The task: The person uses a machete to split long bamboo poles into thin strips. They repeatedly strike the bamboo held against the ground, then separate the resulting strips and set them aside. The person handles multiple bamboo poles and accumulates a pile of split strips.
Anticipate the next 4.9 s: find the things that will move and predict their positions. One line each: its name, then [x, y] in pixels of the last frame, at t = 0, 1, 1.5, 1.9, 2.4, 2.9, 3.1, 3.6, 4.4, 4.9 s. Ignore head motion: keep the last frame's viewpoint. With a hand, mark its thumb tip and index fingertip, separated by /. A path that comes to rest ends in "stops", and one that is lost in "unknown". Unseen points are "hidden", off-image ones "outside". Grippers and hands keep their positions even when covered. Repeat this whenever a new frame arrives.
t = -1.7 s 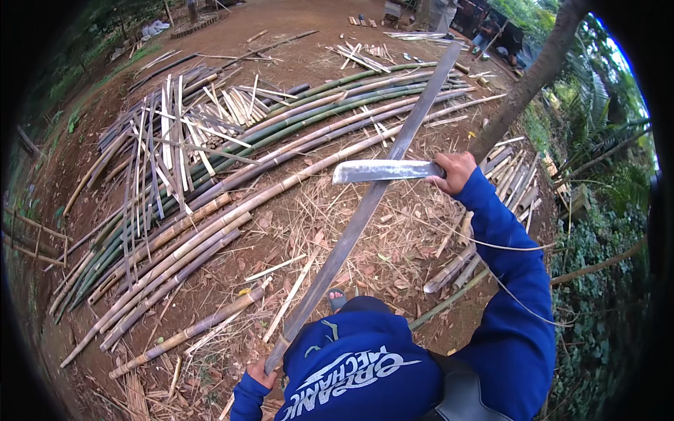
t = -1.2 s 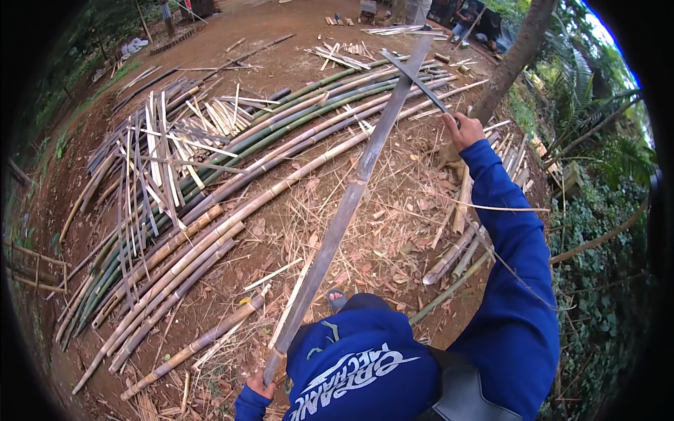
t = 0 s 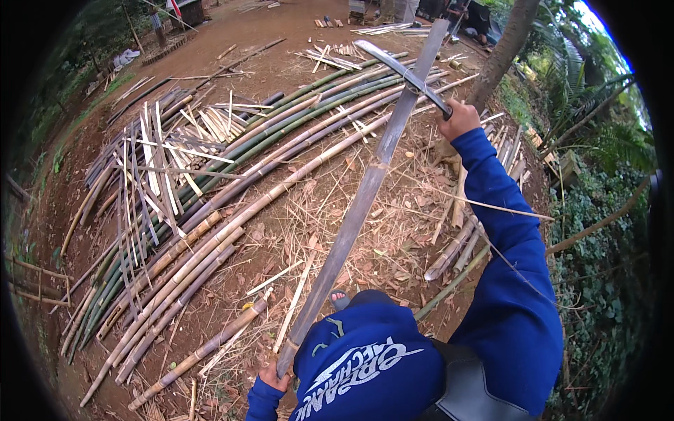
steel machete with red handle: [413, 79] [449, 72] [484, 50] [484, 76] [475, 83] [474, 81] [461, 89] [347, 235] [310, 280] [330, 232]
long split bamboo slat, dark outside and pale inside: [369, 187] [389, 199] [380, 211] [376, 234] [369, 231] [360, 243] [359, 246] [323, 250] [320, 260] [332, 255]
left hand: [287, 375]/[279, 368] [282, 386]/[276, 377] [278, 387]/[273, 376] [275, 383]/[278, 379] [280, 384]/[272, 375] [324, 331]/[307, 304] [329, 315]/[317, 304] [301, 303]/[310, 312] [318, 292]/[314, 292] [327, 295]/[315, 295]
right hand: [439, 113]/[446, 108] [467, 88]/[471, 81] [486, 79]/[494, 82] [474, 82]/[452, 82] [438, 92]/[439, 98] [426, 93]/[438, 103] [443, 93]/[437, 117] [368, 250]/[391, 236] [335, 291]/[361, 275] [354, 256]/[378, 247]

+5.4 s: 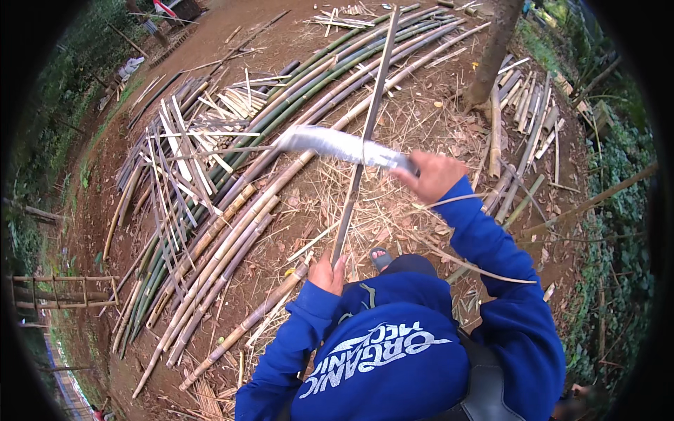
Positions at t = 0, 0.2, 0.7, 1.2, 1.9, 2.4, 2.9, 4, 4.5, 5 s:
steel machete with red handle: [366, 152] [358, 194] [401, 112] [393, 149] [399, 139] [408, 122] [401, 145] [424, 119] [434, 116] [401, 144]
long split bamboo slat, dark outside and pale inside: [353, 189] [359, 187] [365, 193] [366, 195] [375, 196] [369, 203] [369, 208] [386, 202] [375, 198] [375, 200]
left hand: [343, 254]/[338, 257] [345, 261]/[339, 262] [334, 283]/[330, 278] [331, 290]/[326, 285] [343, 278]/[335, 277] [336, 291]/[331, 290] [330, 299]/[323, 297] [341, 287]/[330, 280] stops
right hand: [393, 173]/[418, 172] [384, 205]/[408, 189] [418, 135]/[435, 141] [416, 153]/[434, 152] [416, 154]/[438, 157] [427, 137]/[443, 144] [423, 143]/[440, 147] [440, 134]/[457, 144] [447, 130]/[460, 141] [422, 149]/[442, 144]

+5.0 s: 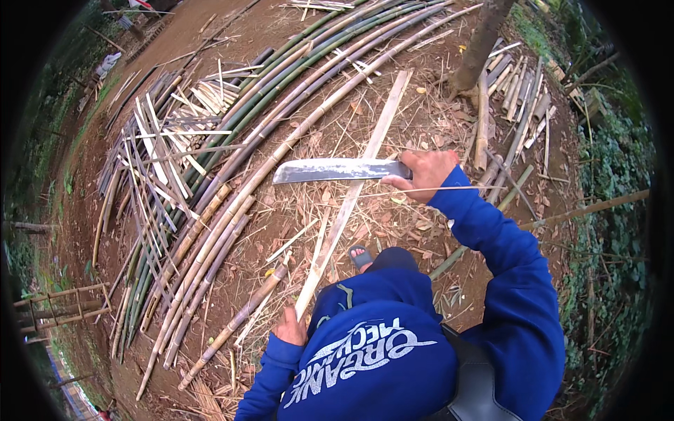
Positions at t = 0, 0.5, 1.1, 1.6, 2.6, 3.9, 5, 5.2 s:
steel machete with red handle: [362, 168] [393, 79] [333, 140] [401, 24] [302, 179] [275, 256] [286, 244] [272, 257]
long split bamboo slat, dark outside and pale inside: [340, 221] [316, 211] [328, 195] [312, 214] [307, 224] [282, 307] [288, 291] [271, 278]
left hand: [305, 314]/[293, 309] [294, 331]/[284, 329] [316, 312]/[309, 308] [306, 335]/[300, 332] [315, 301]/[297, 298] [283, 299]/[289, 300] [286, 268]/[290, 264] [277, 272]/[283, 271]
right hand: [387, 177]/[413, 165] [414, 98]/[429, 109] [363, 146]/[384, 123] [419, 38]/[439, 59] [330, 194]/[354, 175] [305, 257]/[319, 238] [310, 247]/[318, 228] [297, 257]/[315, 239]

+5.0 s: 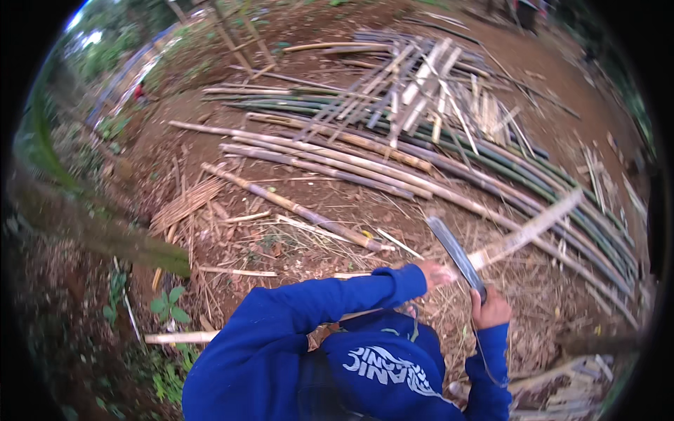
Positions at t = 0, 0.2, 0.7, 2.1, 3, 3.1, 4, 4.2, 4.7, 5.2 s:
steel machete with red handle: [465, 267] [457, 262] [473, 261] [537, 271] [555, 274] [555, 274] [471, 268] [485, 261] [465, 274] [465, 280]
long split bamboo slat, dark outside and pale inside: [421, 282] [432, 264] [443, 273] [432, 290] [418, 298] [417, 303] [449, 273] [449, 277] [437, 278] [428, 283]
left hand: [449, 276]/[445, 275] [443, 269]/[439, 272] [447, 277]/[443, 281] [385, 305]/[377, 307] [366, 307]/[357, 309] [366, 308]/[355, 310] [450, 277]/[440, 275] [457, 280]/[447, 277] [449, 280]/[435, 275] [444, 284]/[433, 280]
right hand: [474, 290]/[486, 290] [468, 285]/[482, 292] [496, 280]/[501, 295] [538, 298]/[540, 309] [555, 296]/[552, 313] [557, 299]/[555, 314] [472, 293]/[486, 305] [483, 286]/[496, 298] [476, 288]/[485, 300] [474, 294]/[480, 309]

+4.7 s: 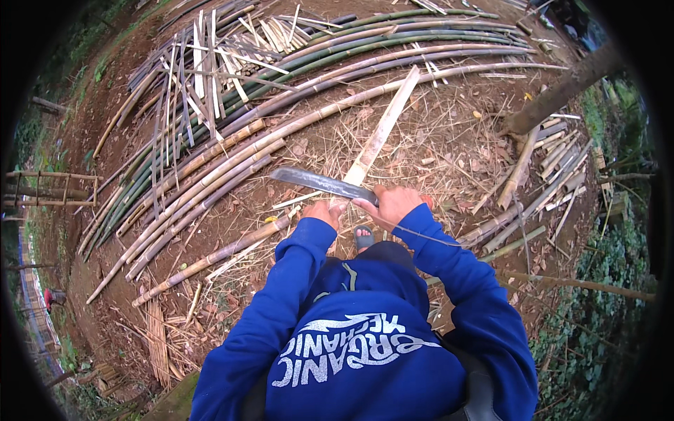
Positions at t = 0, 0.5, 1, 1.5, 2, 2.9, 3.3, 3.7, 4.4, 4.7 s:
steel machete with red handle: [345, 189] [352, 193] [394, 173] [434, 148] [434, 155] [429, 134] [375, 185] [340, 181] [359, 149] [346, 157]
long split bamboo slat, dark outside and pale inside: [330, 214] [329, 224] [326, 242] [335, 250] [339, 253] [145, 138] [73, 187] [28, 239] [278, 228] [339, 174]
left hand: [341, 205]/[327, 211] [342, 211]/[331, 216] [344, 232]/[336, 236] [319, 269]/[315, 273] [316, 283]/[310, 284] [223, 88]/[206, 87] unknown
right hand: [366, 192]/[388, 189] [370, 198]/[393, 199] [409, 177]/[426, 191] [446, 161]/[459, 178] [450, 167]/[462, 178] [424, 141]/[427, 150] [382, 205]/[376, 178] [351, 173]/[342, 183] [390, 152]/[370, 153] [349, 164]/[349, 177]

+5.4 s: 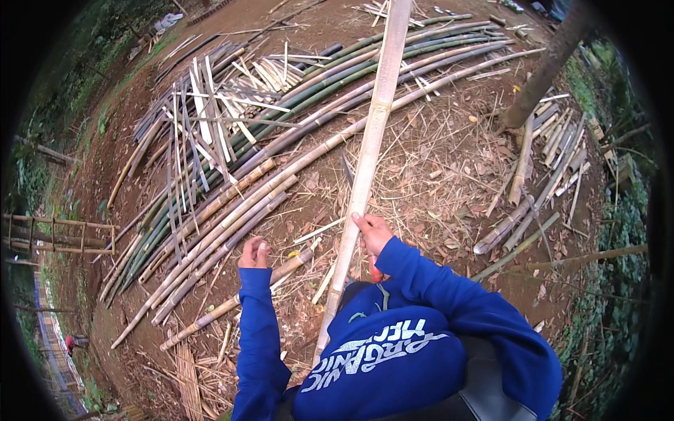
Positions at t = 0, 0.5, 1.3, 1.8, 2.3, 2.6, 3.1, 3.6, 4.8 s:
steel machete with red handle: [360, 216] [361, 204] [346, 214] [351, 211] [333, 232] [412, 205] [335, 212] [350, 191] [388, 190]
long split bamboo slat, dark outside and pale inside: [364, 179] [386, 139] [385, 147] [375, 147] [355, 189] [334, 188] [358, 186] [358, 201] [371, 209]
left hand: [266, 245]/[262, 236] [336, 257]/[336, 251] [330, 285]/[321, 279] [324, 294]/[313, 282] [305, 265]/[333, 279] [313, 266]/[322, 281] [340, 272]/[336, 285] [340, 284]/[339, 288] [313, 340]/[307, 345]
right hand: [353, 214]/[352, 229] [349, 217]/[346, 224] [339, 225]/[337, 240] [348, 214]/[342, 229] [341, 235]/[332, 240] [391, 231]/[398, 221] [382, 218]/[387, 211] [389, 217]/[394, 210] [427, 188]/[427, 178]

